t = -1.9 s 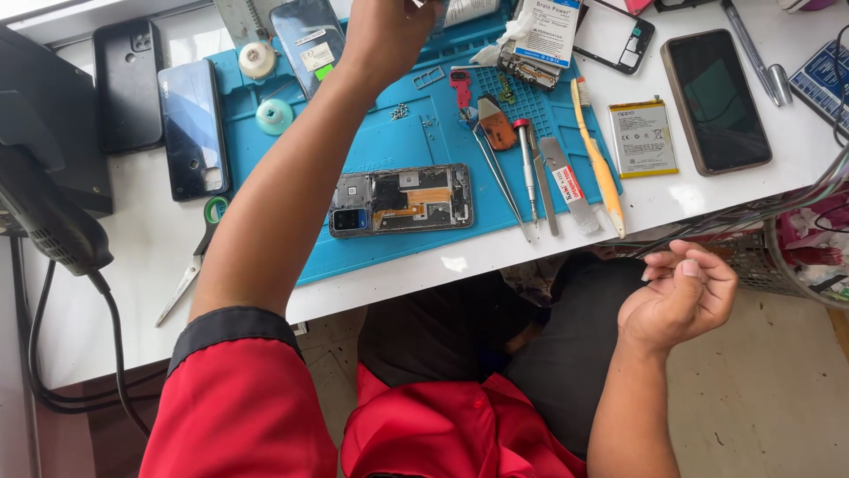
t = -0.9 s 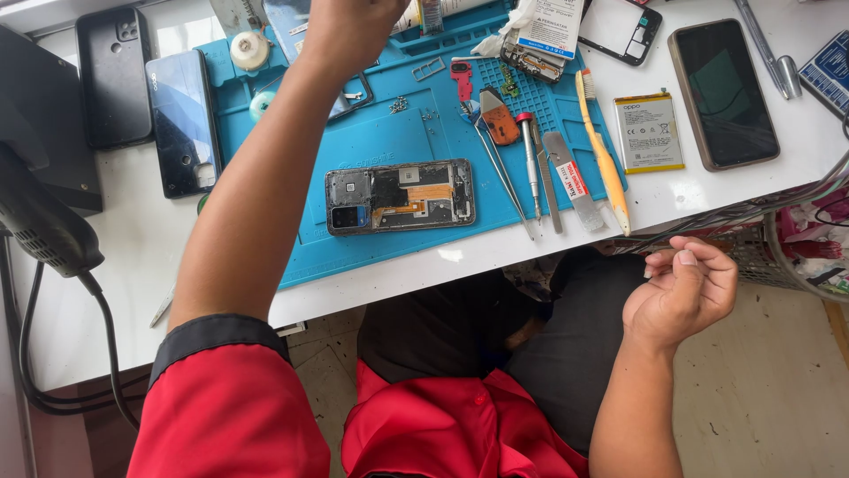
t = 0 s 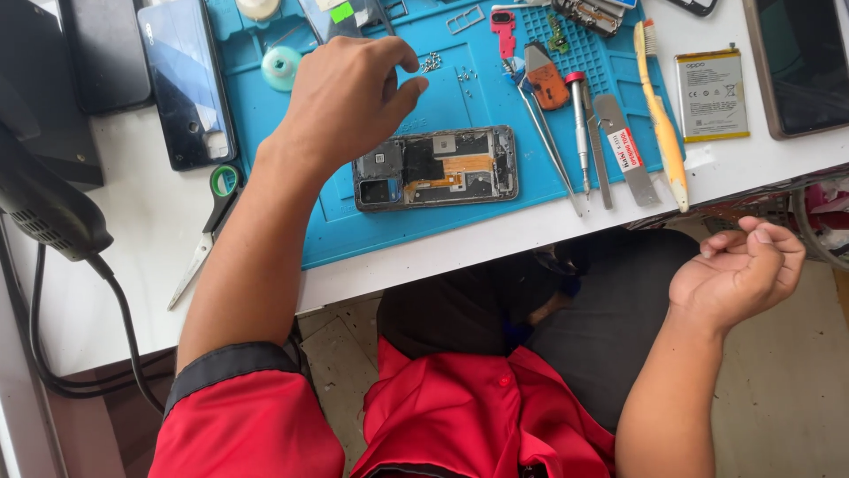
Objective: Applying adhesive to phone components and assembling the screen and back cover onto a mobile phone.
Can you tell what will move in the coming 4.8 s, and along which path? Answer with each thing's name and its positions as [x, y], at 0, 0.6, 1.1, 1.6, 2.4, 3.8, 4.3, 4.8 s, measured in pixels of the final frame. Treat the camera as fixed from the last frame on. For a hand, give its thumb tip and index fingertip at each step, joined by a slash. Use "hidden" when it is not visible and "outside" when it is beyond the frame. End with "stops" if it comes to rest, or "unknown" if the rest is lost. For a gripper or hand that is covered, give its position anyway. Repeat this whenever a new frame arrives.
phone body: [435, 169] [445, 164] [446, 157] [537, 240] [395, 58] outside outside outside
phone back cover with green sticker: [340, 11] [340, 11] [340, 11] [340, 11] [340, 11] outside outside outside
left hand: [419, 85]/[407, 71] [411, 227]/[400, 139] [402, 211]/[414, 131] [458, 259]/[527, 180] [338, 10]/[446, 1] outside outside outside
right hand: [758, 240]/[759, 241] [736, 234]/[743, 231] [739, 229]/[743, 229] [607, 269]/[580, 215] [499, 148]/[476, 129] [354, 54]/[342, 50] [356, 46]/[352, 62] [366, 49]/[362, 52]

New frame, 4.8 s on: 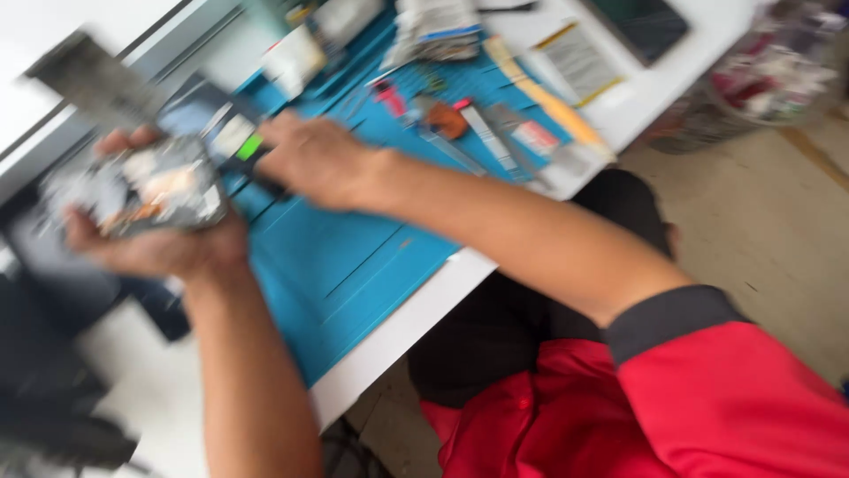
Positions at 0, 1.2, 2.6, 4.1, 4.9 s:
phone body: [130, 190] [139, 187] [226, 179] [250, 170] [254, 169]
phone back cover with green sticker: [228, 133] [245, 126] [459, 196] [435, 214] [409, 221]
left hand: [71, 218]/[105, 153] [80, 222]/[99, 152] [182, 193]/[201, 118] [250, 188]/[283, 125] [257, 186]/[290, 123]
right hand: [280, 172]/[278, 176] [298, 145]/[299, 154] [487, 176]/[438, 171] [430, 258]/[434, 195] [419, 273]/[405, 179]

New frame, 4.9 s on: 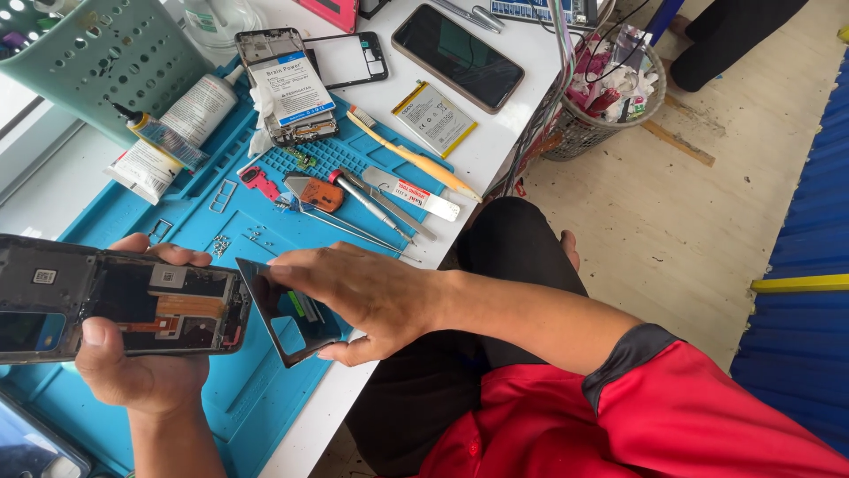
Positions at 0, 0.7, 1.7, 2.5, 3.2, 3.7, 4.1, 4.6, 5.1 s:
phone body: [100, 303] [101, 300] [101, 298] [122, 292] [158, 317] [177, 327] [192, 328] [197, 313] [192, 319]
phone back cover with green sticker: [292, 312] [283, 317] [289, 315] [288, 301] [276, 255] [211, 291] [197, 305] stops
left hand: [100, 324]/[143, 241] [103, 322]/[148, 238] [105, 320]/[148, 240] [98, 325]/[170, 234] [83, 348]/[184, 252] [109, 335]/[210, 265] [123, 325]/[230, 267] [120, 328]/[223, 262] [119, 331]/[227, 267]
right hand: [323, 355]/[275, 274] [329, 354]/[279, 279] [327, 352]/[288, 274] [321, 354]/[292, 268] [323, 343]/[307, 257] [278, 360]/[264, 281] [258, 372]/[250, 289] [254, 378]/[244, 297] [255, 379]/[243, 299]

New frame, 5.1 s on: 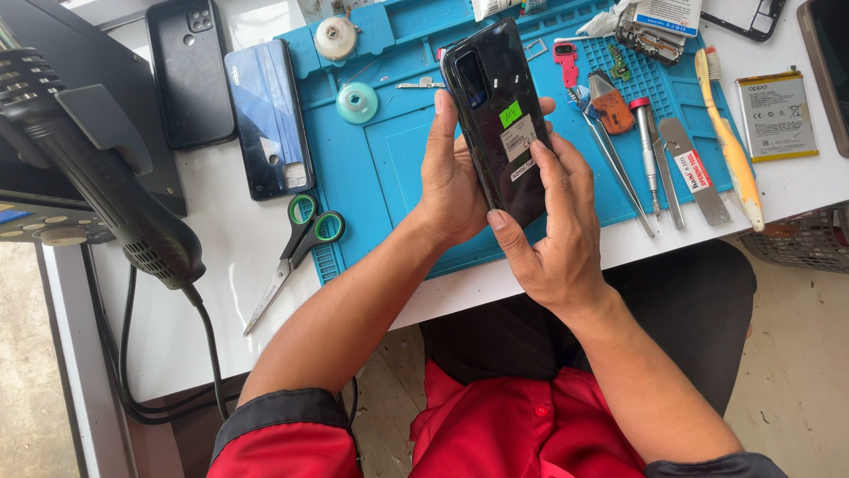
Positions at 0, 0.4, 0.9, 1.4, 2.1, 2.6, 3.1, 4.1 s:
phone body: [492, 129] [492, 131] [495, 131] [495, 132] [496, 134] [497, 135] [501, 139] [503, 142]
left hand: [438, 96]/[550, 107] [439, 97]/[549, 109] [442, 98]/[548, 110] [444, 99]/[544, 107] [449, 100]/[531, 83] [482, 108]/[532, 83] [483, 108]/[539, 81] [478, 107]/[541, 84]

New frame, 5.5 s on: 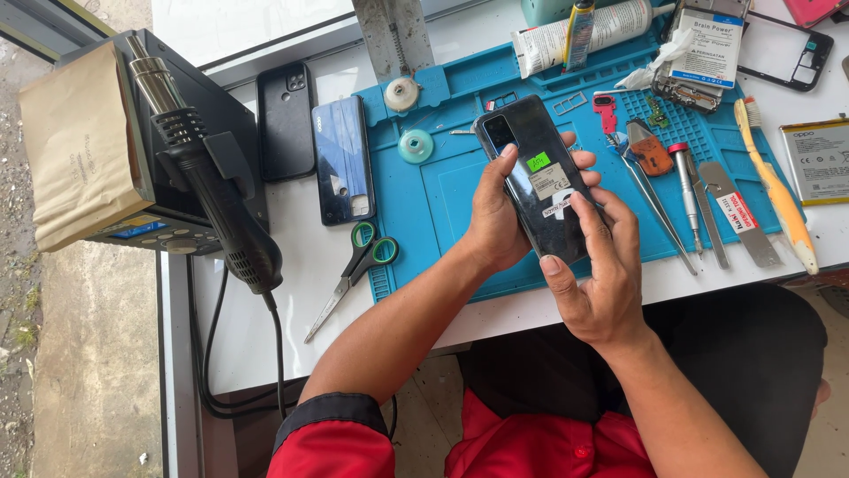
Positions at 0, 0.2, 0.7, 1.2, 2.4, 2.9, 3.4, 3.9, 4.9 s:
phone body: [536, 183] [535, 182] [537, 182] [540, 185] [548, 178] [551, 176] [560, 187] [570, 197] [591, 181]
phone back cover with green sticker: [539, 181] [538, 180] [540, 180] [542, 183] [548, 176] [550, 174] [557, 184] [566, 194] [586, 178]
left hand: [513, 152]/[574, 134] [512, 151]/[575, 135] [515, 150]/[579, 136] [517, 150]/[579, 137] [527, 137]/[577, 137] [527, 137]/[544, 150] [539, 144]/[554, 160] [556, 146]/[569, 169] [553, 162]/[564, 149]
right hand: [544, 259]/[574, 194] [544, 261]/[574, 196] [544, 261]/[576, 196] [564, 254]/[579, 200] [581, 249]/[605, 203] [554, 260]/[599, 211] [584, 261]/[571, 270] [584, 260]/[581, 300] [587, 251]/[579, 286]

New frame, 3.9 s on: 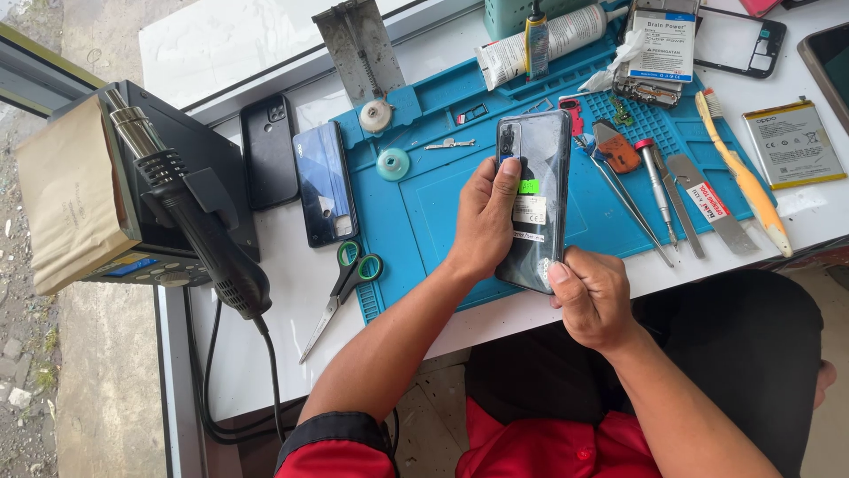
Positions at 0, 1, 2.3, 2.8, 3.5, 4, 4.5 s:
phone body: [536, 202] [556, 185] [581, 198] [585, 201] [583, 201] [581, 201] [558, 220]
phone back cover with green sticker: [532, 199] [551, 182] [575, 195] [579, 197] [577, 198] [575, 198] [554, 217]
left hand: [515, 155]/[532, 175] [517, 170]/[529, 156] [580, 227]/[564, 176] [587, 239]/[565, 177] [585, 234]/[568, 179] [580, 235]/[570, 185] [546, 227]/[597, 203]
right hand: [557, 262]/[560, 300] [558, 252]/[556, 287] [542, 269]/[567, 299] [546, 272]/[568, 299] [541, 275]/[561, 295] [539, 281]/[554, 288] [578, 244]/[616, 199]

